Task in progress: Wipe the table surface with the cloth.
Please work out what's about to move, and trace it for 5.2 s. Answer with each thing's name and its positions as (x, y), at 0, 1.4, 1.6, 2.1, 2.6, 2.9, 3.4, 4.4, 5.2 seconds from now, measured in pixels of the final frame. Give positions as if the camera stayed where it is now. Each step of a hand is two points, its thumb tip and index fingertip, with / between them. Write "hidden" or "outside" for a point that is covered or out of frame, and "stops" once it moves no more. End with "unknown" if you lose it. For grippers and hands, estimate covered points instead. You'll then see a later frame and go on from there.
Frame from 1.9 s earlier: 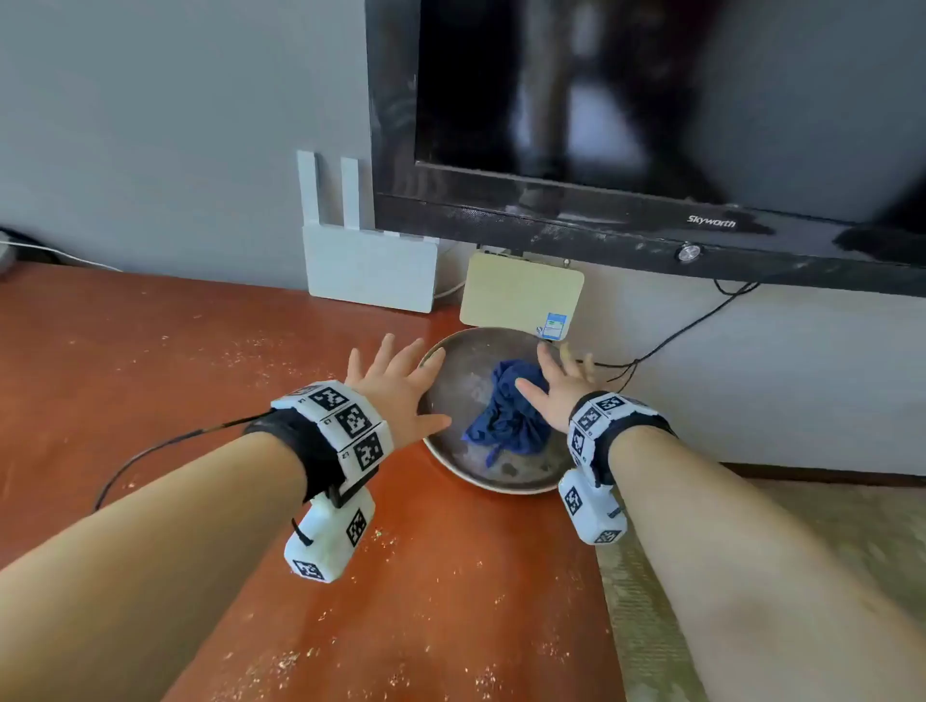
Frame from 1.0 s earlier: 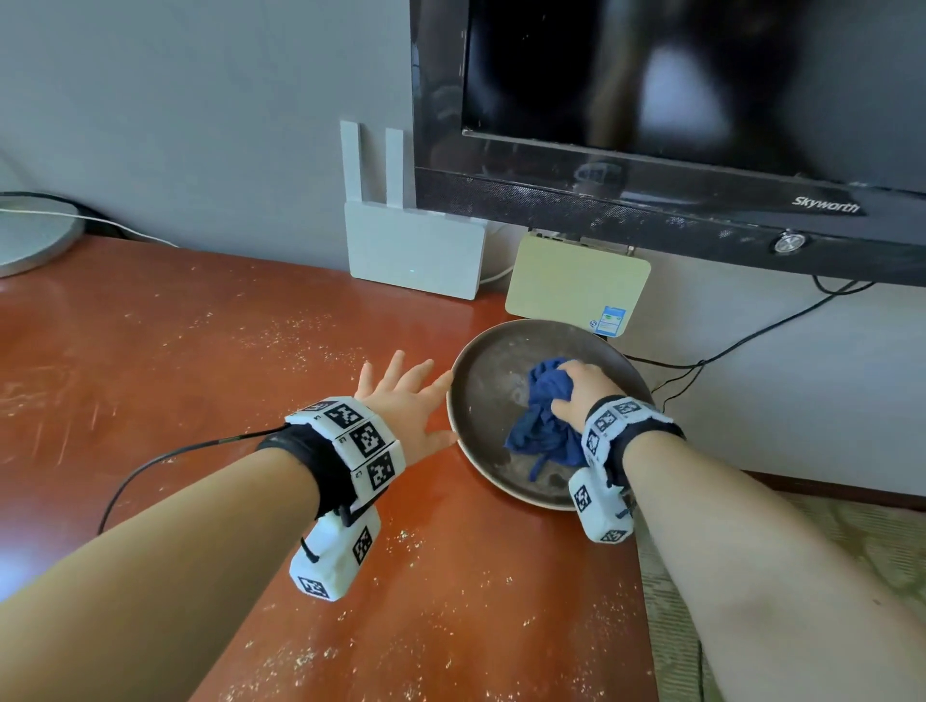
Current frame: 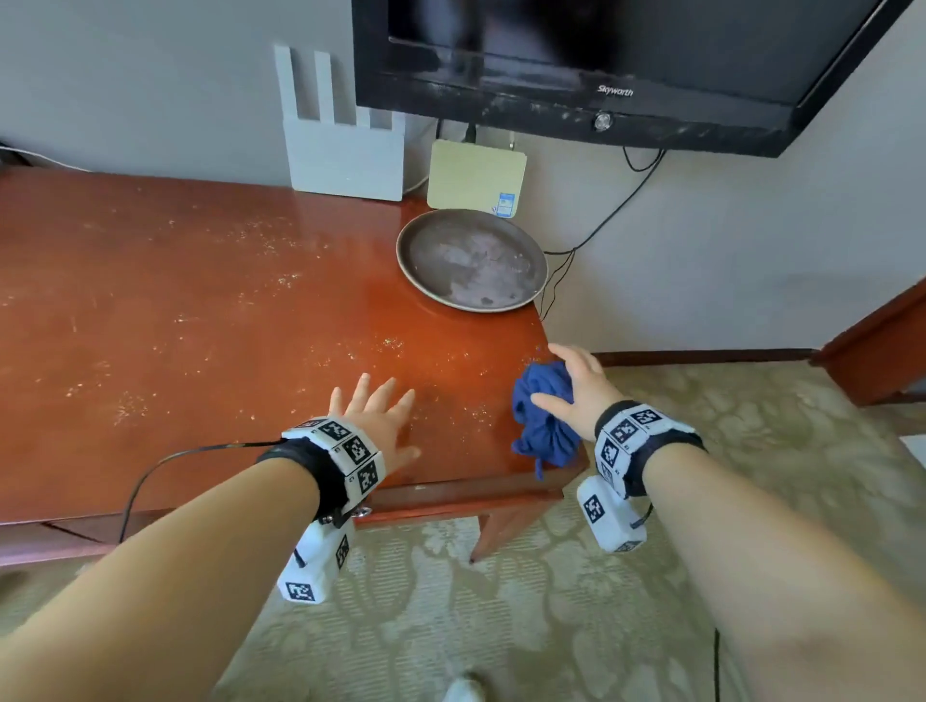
blue cloth: (544, 412) (530, 383) (538, 389) (534, 357) (518, 386) (525, 381) (467, 407) (524, 338) (531, 355)
left hand: (419, 447)/(413, 386) (455, 479)/(426, 404) (454, 479)/(426, 404) (454, 480)/(426, 404) (451, 481)/(422, 403) (375, 448)/(341, 384) (346, 453)/(323, 387) (418, 402)/(390, 349) (419, 402)/(390, 347)
right hand: (535, 397)/(549, 349) (495, 404)/(499, 365) (521, 404)/(533, 367) (515, 360)/(545, 327) (503, 416)/(488, 372) (497, 397)/(514, 357) (454, 412)/(456, 384) (498, 371)/(496, 334) (522, 360)/(517, 330)

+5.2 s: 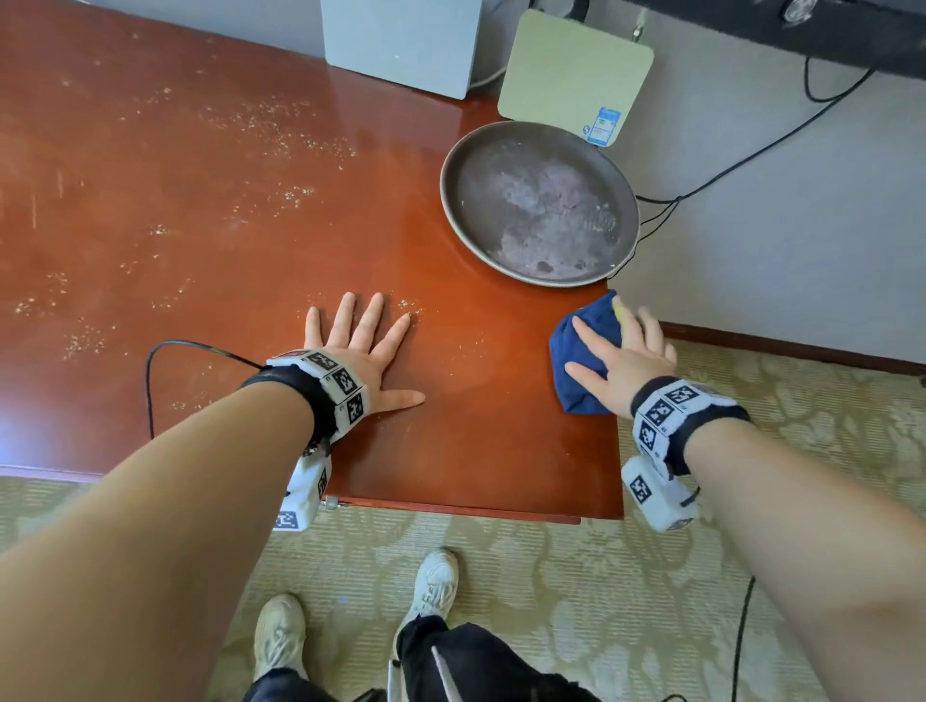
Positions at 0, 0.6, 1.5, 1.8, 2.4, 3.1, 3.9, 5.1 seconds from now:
blue cloth: (586, 355) (538, 379) (529, 327) (510, 336) (435, 376) (346, 478) (341, 425) (341, 356)
left hand: (426, 393)/(406, 312) (411, 395)/(400, 317) (273, 423)/(257, 345) (276, 421)/(258, 344) (275, 423)/(257, 346) (273, 424)/(257, 346) (273, 426)/(258, 347) (181, 428)/(167, 350)
right hand: (572, 360)/(575, 316) (510, 401)/(503, 362) (525, 325)/(537, 291) (470, 344)/(521, 285) (428, 382)/(442, 330) (344, 510)/(332, 452) (336, 464)/(328, 421) (322, 335)/(329, 316)

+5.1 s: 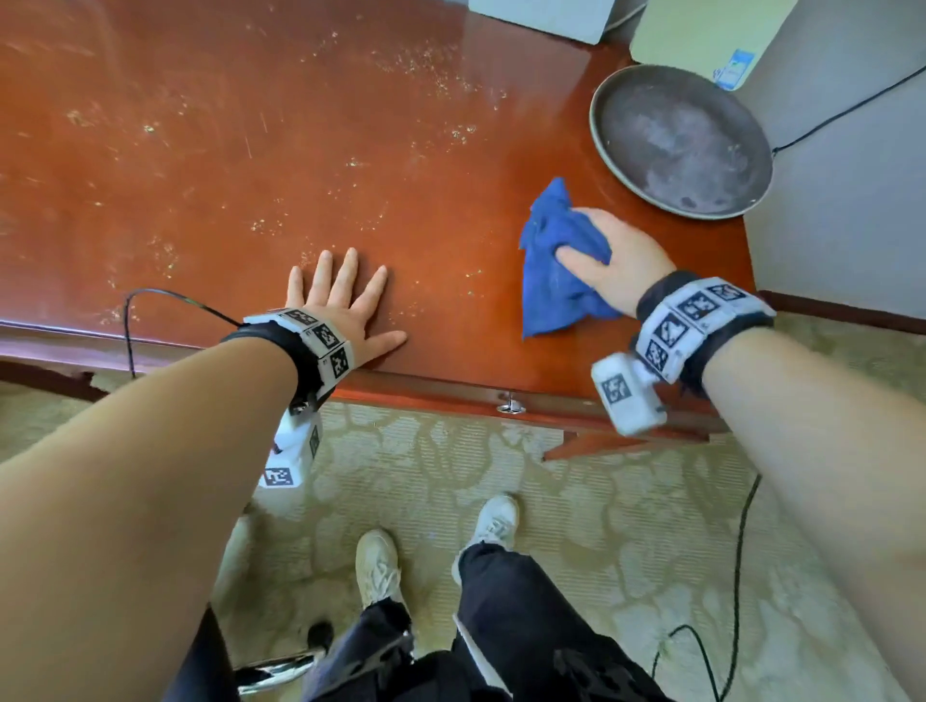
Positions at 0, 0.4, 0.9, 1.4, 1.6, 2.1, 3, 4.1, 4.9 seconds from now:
blue cloth: (560, 263) (500, 229) (524, 227) (423, 354) (471, 362) (469, 301) (441, 272) (390, 275) (348, 306)
left hand: (407, 330)/(383, 265) (406, 332)/(382, 265) (403, 331)/(381, 265) (383, 315)/(380, 268) (382, 315)/(381, 268) (383, 317)/(380, 270) (370, 323)/(359, 257) (288, 352)/(240, 259) (282, 367)/(239, 259)
right hand: (552, 242)/(544, 229) (470, 278)/(472, 234) (512, 219)/(505, 213) (435, 409)/(407, 383) (482, 372)/(463, 342) (457, 368)/(445, 313) (417, 328)/(411, 279) (380, 272)/(372, 220) (353, 321)/(324, 280)

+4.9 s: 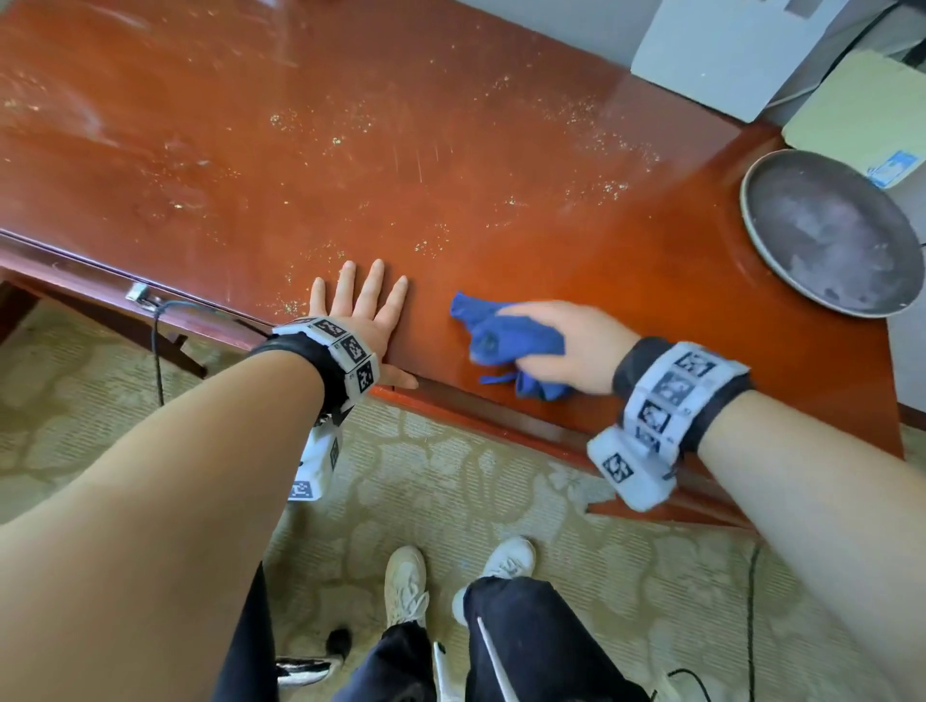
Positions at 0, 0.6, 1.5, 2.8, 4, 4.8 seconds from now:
blue cloth: (509, 343) (446, 286) (496, 249) (409, 255) (326, 313) (320, 293)
left hand: (420, 385)/(400, 276) (380, 374)/(344, 263) (340, 352)/(322, 250) (339, 351)/(315, 249) (285, 336)/(263, 232) (287, 337)/(257, 231)
right hand: (513, 359)/(489, 314) (442, 349)/(417, 292) (453, 269)/(474, 214) (382, 282)/(397, 226) (325, 323)/(297, 266) (316, 307)/(296, 266)

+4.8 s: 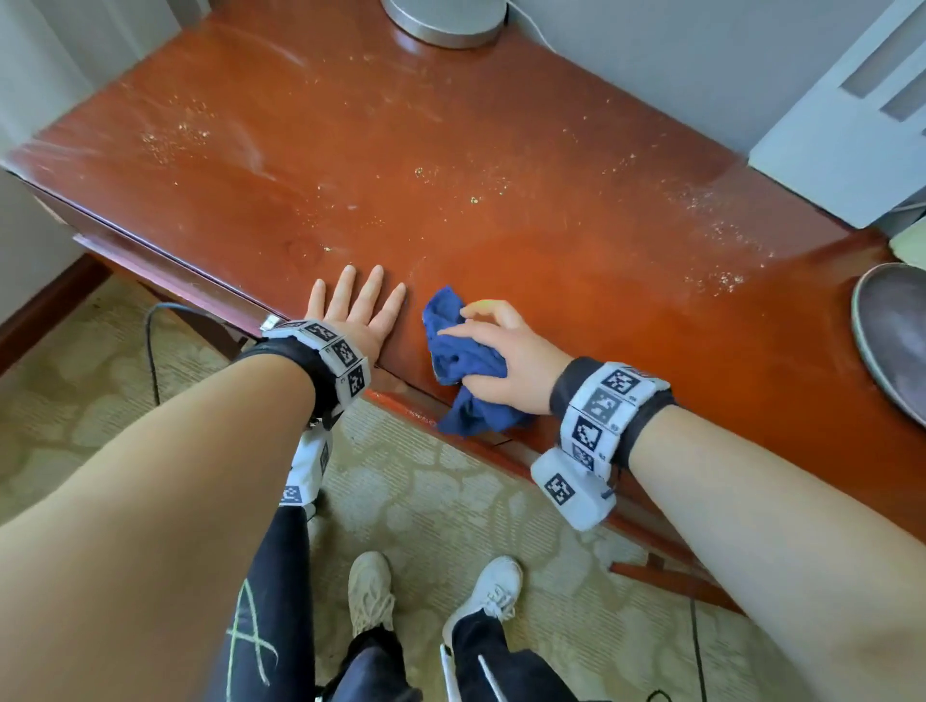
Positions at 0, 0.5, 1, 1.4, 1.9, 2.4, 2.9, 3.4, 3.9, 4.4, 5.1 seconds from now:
blue cloth: (466, 362) (501, 314) (537, 275) (543, 218) (428, 287) (461, 226) (438, 279) (349, 360) (445, 268) (488, 208) (454, 178)
left hand: (413, 391)/(397, 283) (412, 391)/(400, 283) (412, 387)/(401, 283) (362, 292)/(319, 226) (343, 273)/(317, 228) (339, 271)/(318, 226) (320, 269)/(313, 227) (319, 271)/(312, 227) (319, 271)/(313, 227) (321, 270)/(286, 212) (322, 269)/(286, 211)
right hand: (463, 376)/(443, 330) (498, 329)/(517, 260) (547, 278)/(559, 233) (536, 200)/(555, 173) (436, 286)/(415, 251) (448, 234)/(463, 195) (445, 270)/(434, 235) (383, 380)/(352, 349) (439, 297)/(436, 257) (494, 197)/(506, 167) (461, 161)/(462, 130)

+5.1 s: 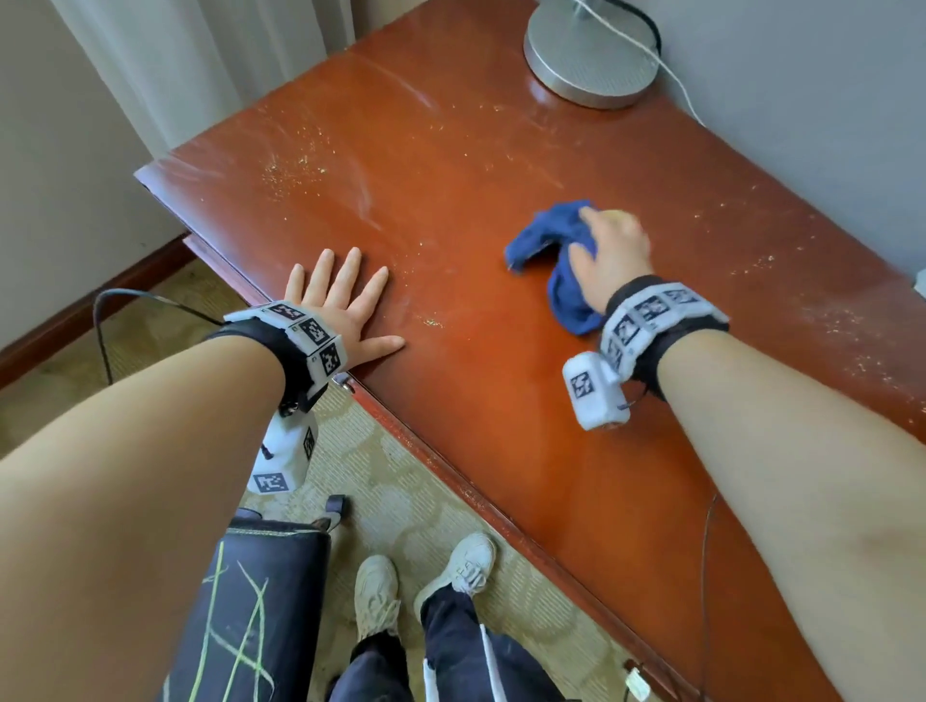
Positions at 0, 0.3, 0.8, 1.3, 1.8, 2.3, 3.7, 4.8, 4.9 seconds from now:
blue cloth: (564, 258) (524, 251) (481, 290) (349, 345) (318, 308) (338, 333) (200, 171) (236, 144) (234, 133)
left hand: (406, 336)/(384, 266) (399, 327)/(383, 265) (350, 324)/(331, 264) (252, 307)/(224, 249) (272, 320)/(254, 261) (411, 385)/(387, 294) (277, 197)/(266, 164) (240, 143)/(226, 104) (236, 131)/(226, 83)
right hand: (578, 244)/(584, 209) (522, 271)/(531, 238) (477, 305)/(499, 263) (355, 316)/(342, 268) (330, 339)/(329, 290) (466, 322)/(488, 270) (387, 269)/(401, 218) stops

